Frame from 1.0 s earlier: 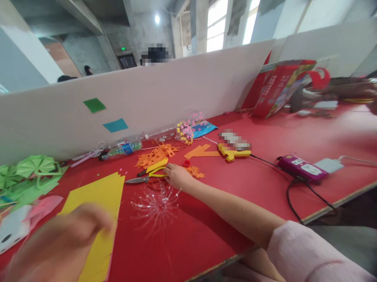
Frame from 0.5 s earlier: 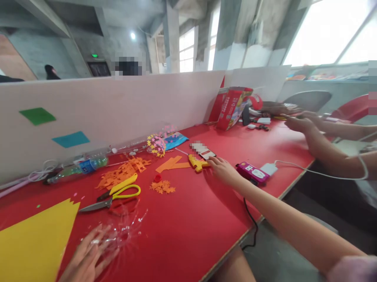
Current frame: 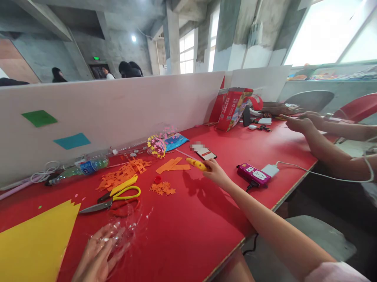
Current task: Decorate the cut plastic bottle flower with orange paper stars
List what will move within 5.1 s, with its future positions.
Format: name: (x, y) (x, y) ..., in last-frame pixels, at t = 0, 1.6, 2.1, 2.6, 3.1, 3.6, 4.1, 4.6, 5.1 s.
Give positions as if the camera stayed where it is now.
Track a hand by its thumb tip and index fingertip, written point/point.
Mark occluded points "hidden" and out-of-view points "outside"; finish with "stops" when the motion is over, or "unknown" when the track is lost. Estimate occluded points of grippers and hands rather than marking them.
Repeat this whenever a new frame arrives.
yellow hot glue gun: (198, 164) (165, 190) (138, 199) (141, 191) (146, 192) (145, 191) (152, 191) (161, 192) (167, 192)
long translucent glue stick: (185, 154) (185, 154) (185, 154) (185, 154) (216, 176) (217, 180) (212, 174) (207, 145) (183, 154)
left hand: (109, 238)/(108, 227) (178, 209)/(172, 199) (165, 204)/(164, 201) (145, 203)/(158, 203) (156, 208)/(161, 209) (159, 207)/(163, 208) (166, 207)/(169, 210) (171, 212)/(174, 209) (177, 212)/(180, 211)
right hand: (197, 170)/(197, 165) (175, 195)/(161, 197) (165, 176)/(161, 174) (185, 160)/(186, 154) (178, 184)/(175, 186) (176, 186)/(176, 186) (179, 181)/(180, 184) (184, 167)/(182, 164) unknown

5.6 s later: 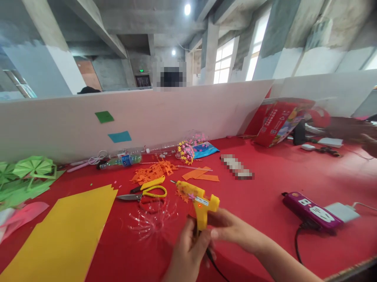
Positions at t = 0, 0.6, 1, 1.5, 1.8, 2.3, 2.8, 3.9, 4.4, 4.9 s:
yellow hot glue gun: (199, 200) (200, 170) (203, 176) (208, 174) (206, 174) (204, 175) (213, 174) (214, 183) (193, 200) (202, 189)
clear cut plastic bottle flower: (154, 223) (154, 223) (154, 223) (154, 223) (154, 223) (154, 223) (154, 223) (154, 223) (165, 218) (172, 207)
small orange paper star: hidden hidden hidden hidden hidden hidden (203, 202) (146, 186) hidden hidden
left hand: (209, 227)/(210, 226) (213, 238)/(214, 224) (194, 203)/(196, 204) (205, 211)/(202, 203) (208, 213)/(204, 203) (203, 209)/(204, 207) (203, 198)/(204, 201) (145, 189)/(143, 189) (154, 199)/(150, 200) (157, 190)/(155, 190)
right hand: (200, 229)/(192, 222) (199, 179)/(197, 174) (198, 183)/(197, 176) (200, 180)/(199, 174) (200, 181)/(198, 175) (198, 181)/(197, 176) (204, 183)/(201, 180) (202, 193)/(204, 192) (185, 211)/(180, 200) (192, 198)/(188, 192)

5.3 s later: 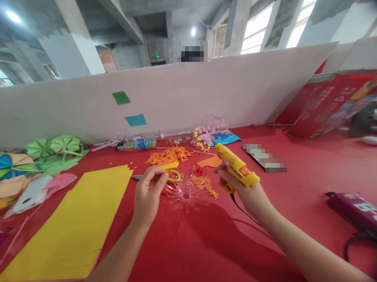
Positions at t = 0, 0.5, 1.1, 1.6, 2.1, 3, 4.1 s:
yellow hot glue gun: (234, 167) (218, 202) (216, 213) (227, 198) (221, 204) stops
small orange paper star: hidden (193, 199) (188, 195) (184, 191) (176, 182) stops
left hand: (170, 174)/(168, 177) (191, 204)/(195, 206) (192, 204)/(195, 213) (179, 194)/(182, 203) (171, 186)/(175, 191) (172, 187)/(176, 193) (171, 190)/(177, 190)
right hand: (216, 173)/(216, 172) (203, 202)/(210, 207) (203, 212)/(200, 206) (205, 204)/(209, 205) (204, 212)/(212, 219) (203, 211)/(215, 226) (203, 209)/(213, 217)

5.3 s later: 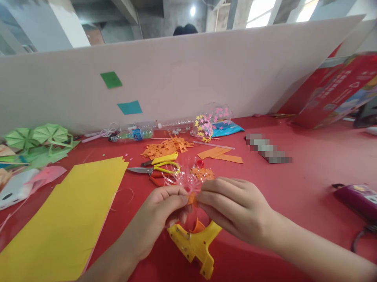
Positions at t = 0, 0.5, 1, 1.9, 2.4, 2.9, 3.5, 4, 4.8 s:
small orange paper star: (193, 199) (206, 177) (200, 177) (198, 173) (201, 170) (196, 173) (196, 182) (197, 183) (196, 179)
left hand: (190, 196)/(186, 211) (177, 190)/(181, 183) (178, 189)/(183, 181) (179, 188)/(184, 192) (174, 180)/(180, 181) (187, 178)/(191, 174) (186, 180)/(193, 181) (187, 184)/(196, 182) (192, 181)/(195, 182)
right hand: (206, 201)/(198, 205) (211, 176)/(216, 183) (205, 177)/(209, 183) (204, 174)/(209, 180) (206, 170)/(209, 175) (201, 174)/(203, 176) (202, 181)/(203, 184) stops

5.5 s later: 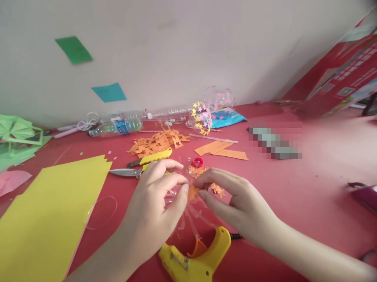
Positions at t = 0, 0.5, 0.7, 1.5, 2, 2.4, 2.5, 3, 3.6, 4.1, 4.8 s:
clear cut plastic bottle flower: (184, 199) (184, 200) (184, 200) (190, 203) (193, 205) (192, 204) (193, 204) (190, 199) stops
left hand: (183, 183)/(189, 189) (173, 176)/(179, 180) (172, 176)/(177, 181) (182, 188)/(191, 187) (187, 194)/(193, 197) (184, 191)/(193, 187) (183, 191)/(193, 186) (180, 191)/(193, 182) (174, 178)/(179, 187) (181, 182)/(187, 186) (177, 178)/(186, 174)
right hand: (204, 190)/(198, 193) (211, 187)/(200, 190) (205, 191)/(203, 196) (198, 192)/(196, 193) (199, 192)/(194, 195) (201, 192)/(198, 195) (201, 192)/(199, 194) (204, 192)/(201, 192) (213, 192)/(200, 194) (225, 196)/(207, 202) (224, 191)/(203, 195)

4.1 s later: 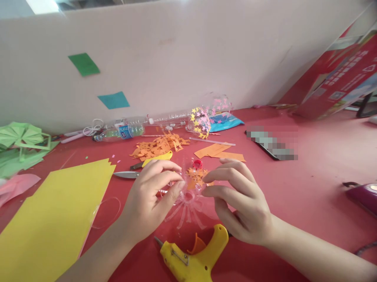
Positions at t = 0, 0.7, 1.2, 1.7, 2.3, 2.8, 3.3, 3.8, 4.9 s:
clear cut plastic bottle flower: (188, 196) (188, 196) (186, 198) (184, 199) (184, 200) (182, 199) (180, 199) (181, 197) (169, 188)
small orange paper star: (191, 183) (195, 186) (189, 188) (189, 188) (189, 188) (189, 188) (189, 188) (189, 188) (178, 178)
left hand: (180, 181)/(186, 185) (177, 178)/(185, 174) (174, 179)/(178, 176) (174, 194)/(181, 187) (187, 196)/(181, 196) (175, 192)/(175, 187) (163, 176)/(164, 179) (153, 189)/(154, 190) (180, 187)/(174, 174)
right hand: (221, 194)/(204, 199) (220, 189)/(201, 193) (211, 198)/(199, 196) (195, 214)/(194, 212) (195, 212)/(197, 212) (197, 232)/(189, 218) (199, 235)/(195, 229) (214, 168)/(212, 169) (208, 181)/(202, 177)

